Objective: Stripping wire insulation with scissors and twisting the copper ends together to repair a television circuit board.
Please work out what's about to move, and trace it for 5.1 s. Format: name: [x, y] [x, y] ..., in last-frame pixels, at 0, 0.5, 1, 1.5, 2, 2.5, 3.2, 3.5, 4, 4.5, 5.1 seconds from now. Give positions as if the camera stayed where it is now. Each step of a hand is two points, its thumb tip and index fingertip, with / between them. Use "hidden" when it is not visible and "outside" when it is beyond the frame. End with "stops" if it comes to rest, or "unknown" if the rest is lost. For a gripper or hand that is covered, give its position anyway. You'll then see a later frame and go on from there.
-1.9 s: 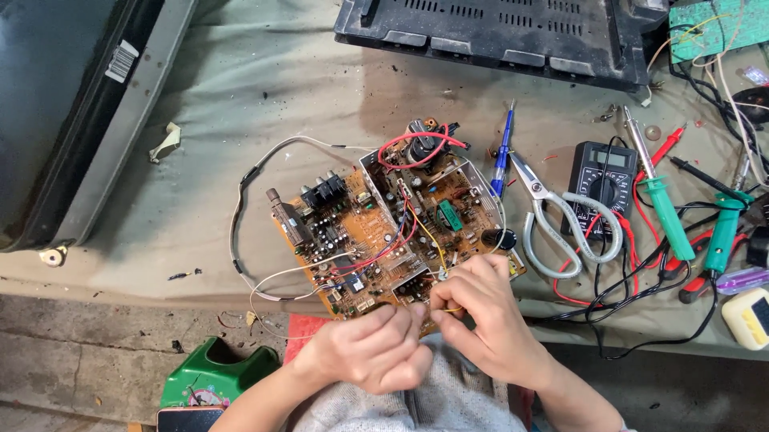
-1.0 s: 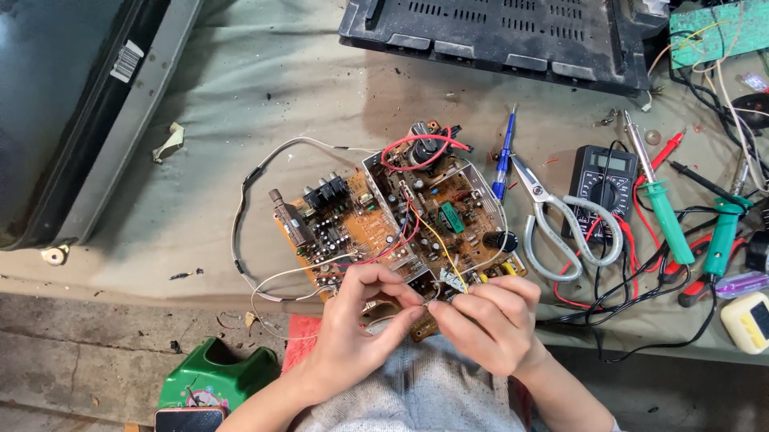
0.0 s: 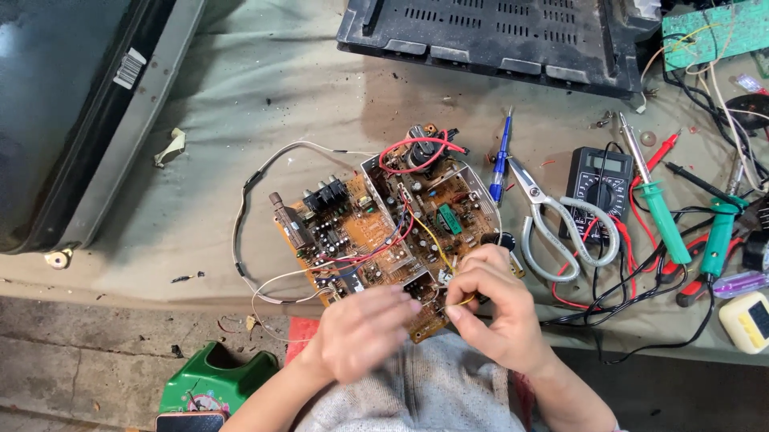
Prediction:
yellow wire: [443, 257] [438, 245] [416, 253] [409, 263] [420, 272] [446, 255] [457, 263] [460, 263] [479, 261] [407, 281] [401, 257]
thin red wire: [382, 250] [382, 250] [382, 250] [386, 257] [400, 258] [401, 256] [421, 267] [416, 255] [397, 313] [416, 239] [417, 240]
blue wire: [394, 245] [394, 245] [394, 245] [390, 261] [401, 262] [402, 259] [413, 285] [417, 277] [418, 277] [422, 239] [418, 251]
orange wire: [439, 248] [433, 238] [413, 245] [404, 263] [419, 264] [441, 251] [451, 254] [454, 252] [483, 261] [411, 275] [407, 253]
left hand: [407, 338]/[403, 334] [410, 392]/[416, 381] [325, 294]/[316, 284] [363, 325]/[362, 318] [345, 296]/[350, 284] [349, 300]/[354, 294] [378, 324]/[405, 306] [397, 237]/[399, 227] [439, 228]/[450, 221] [385, 250]/[397, 221] [382, 319]/[407, 309]
right hand: [449, 307]/[451, 310] [440, 304]/[443, 306] [384, 321]/[397, 309] [386, 330]/[378, 318] [415, 323]/[406, 315] [491, 290]/[480, 291] [503, 315]/[502, 307] [516, 308]/[520, 302] [534, 280]/[533, 281] [437, 343]/[441, 340] [458, 307]/[446, 304]

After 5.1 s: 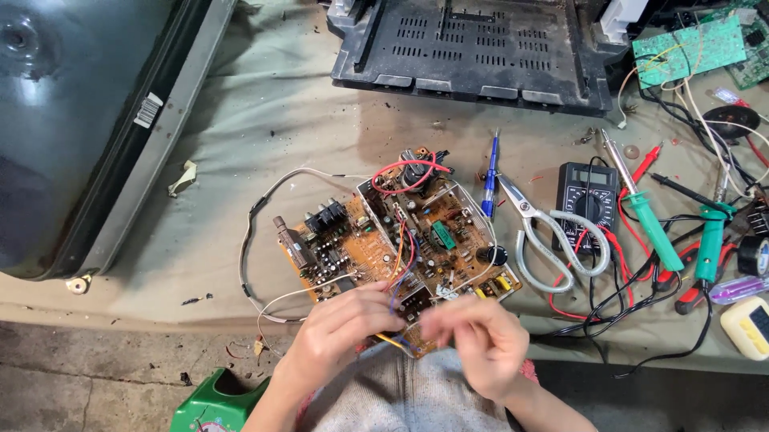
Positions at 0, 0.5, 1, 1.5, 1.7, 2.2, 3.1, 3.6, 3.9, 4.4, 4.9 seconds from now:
yellow wire: [394, 274] [394, 266] [404, 297] [365, 264] [381, 275] [415, 280] [412, 267] [417, 273] [410, 270] [419, 275] [419, 276]
thin red wire: [410, 258] [405, 260] [387, 291] [391, 291] [402, 284] [422, 280] [421, 262] [429, 270] [429, 266] [423, 271] [402, 265]
blue wire: [410, 268] [409, 262] [416, 315] [449, 300] [458, 297] [429, 274] [422, 311] [426, 294] [413, 291] [421, 285] [423, 282]
orange wire: [400, 270] [400, 263] [409, 265] [425, 264] [427, 264] [436, 268] stops
left hand: [377, 333]/[402, 323] [389, 335]/[394, 323] [410, 348]/[428, 350] [330, 300]/[340, 296] [376, 316]/[382, 291] [434, 348]/[445, 333] [407, 313]/[424, 283] [426, 323]/[432, 307] [424, 314]/[415, 308] [417, 313]/[424, 306] [386, 318]/[392, 314]
right hand: [452, 321]/[440, 318] [413, 312]/[398, 287] [414, 301]/[404, 282] [432, 288]/[429, 280] [441, 288]/[437, 279] [459, 295]/[457, 294] [464, 311]/[459, 308] [471, 307]/[468, 302] [467, 310]/[463, 304] [454, 323]/[461, 314] [427, 318]/[435, 309]

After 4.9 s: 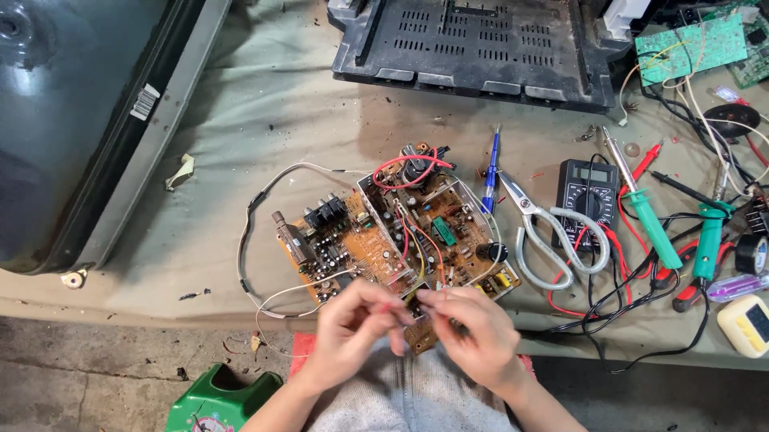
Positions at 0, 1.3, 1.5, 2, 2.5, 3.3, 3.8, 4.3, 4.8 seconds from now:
yellow wire: [422, 270] [396, 281] [397, 282] [410, 270] [361, 274] [427, 267] [422, 263] [404, 272] [408, 270]
thin red wire: [405, 258] [390, 267] [395, 260] [389, 265] [351, 251] [410, 261] [407, 264] stops
blue wire: [425, 276] [454, 245] [441, 260] [414, 274] [451, 244] [430, 263] [426, 268] [425, 274] [427, 275]
orange wire: [440, 264] [450, 242] [436, 257] [416, 269] [457, 248] [422, 258] [418, 257] [426, 262] [429, 263]
left hand: [388, 311]/[394, 307] [366, 325]/[377, 324] [380, 331]/[379, 308] [391, 323]/[377, 316] [292, 291]/[307, 290] [393, 319]/[406, 305] [397, 326]/[409, 308] [389, 315]/[398, 308] [405, 329]/[413, 321]
right hand: [429, 312]/[438, 302] [502, 263]/[513, 266] [463, 293]/[473, 297] [411, 344]/[404, 334] [532, 262]/[538, 265] [428, 371]/[432, 346] [421, 337]/[423, 331] [430, 332]/[435, 325] [430, 332]/[440, 321]

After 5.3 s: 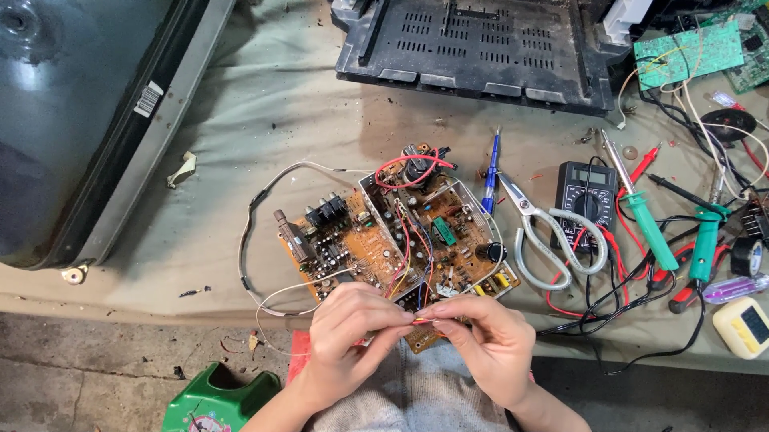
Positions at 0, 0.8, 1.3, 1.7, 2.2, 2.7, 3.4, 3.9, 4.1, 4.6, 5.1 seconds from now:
right hand: [437, 323]/[436, 315] [433, 316]/[435, 311] [430, 317]/[430, 308] [430, 321]/[431, 313] [424, 324]/[424, 315] [418, 321]/[425, 313] [425, 326]/[424, 315] [436, 320]/[438, 334] [433, 322]/[430, 337] [430, 329]/[430, 315] [434, 327]/[439, 321]

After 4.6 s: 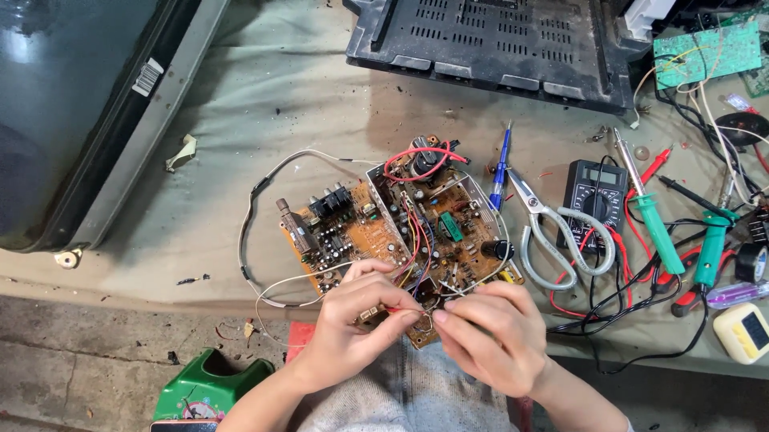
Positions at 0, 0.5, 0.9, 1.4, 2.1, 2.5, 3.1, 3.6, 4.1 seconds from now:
left hand: [417, 312]/[413, 316] [428, 319]/[425, 315] [426, 332]/[436, 321] [423, 322]/[421, 320] [428, 327]/[431, 320] [424, 323]/[427, 320] [419, 323]/[423, 322] [418, 330]/[430, 321] [425, 323]/[423, 322]
right hand: [440, 328]/[441, 314] [444, 326]/[449, 319] [447, 319]/[444, 336] [438, 335]/[447, 316] [452, 328]/[445, 335] [447, 335]/[446, 321] [451, 332]/[451, 313] [446, 331]/[446, 338] [447, 333]/[451, 316]

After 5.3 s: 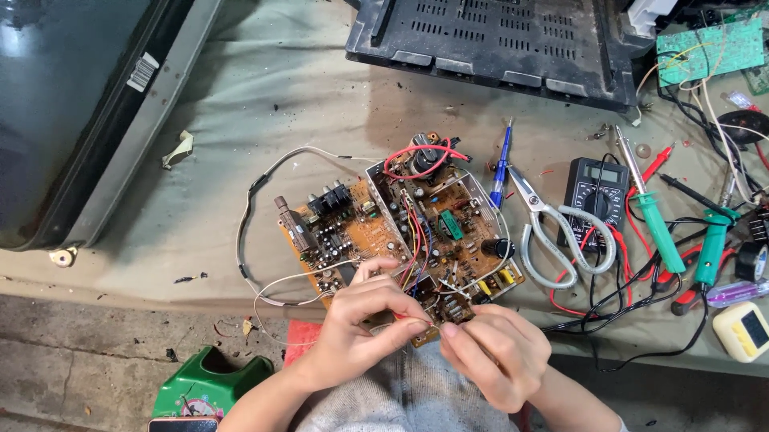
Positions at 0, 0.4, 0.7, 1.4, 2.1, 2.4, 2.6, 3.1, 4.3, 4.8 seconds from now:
yellow wire: [418, 254] [422, 255] [415, 255] [419, 257] [416, 260] [417, 260] [418, 257] [416, 261] [435, 253] [441, 258]
left hand: [425, 325]/[422, 323] [426, 321]/[425, 320] [426, 314]/[427, 310] [422, 313]/[423, 310] [427, 314]/[427, 313] [422, 323]/[430, 314] [426, 323]/[425, 318] [425, 321]/[426, 313] [414, 310]/[411, 307] [404, 302]/[404, 297]
right hand: [443, 338]/[452, 328] [438, 339]/[449, 323] [444, 320]/[451, 314] [436, 327]/[440, 314] [444, 312]/[445, 319] [445, 311]/[442, 319] [452, 319]/[450, 308] [448, 319]/[447, 313] [423, 315]/[426, 307] [434, 312]/[432, 301]

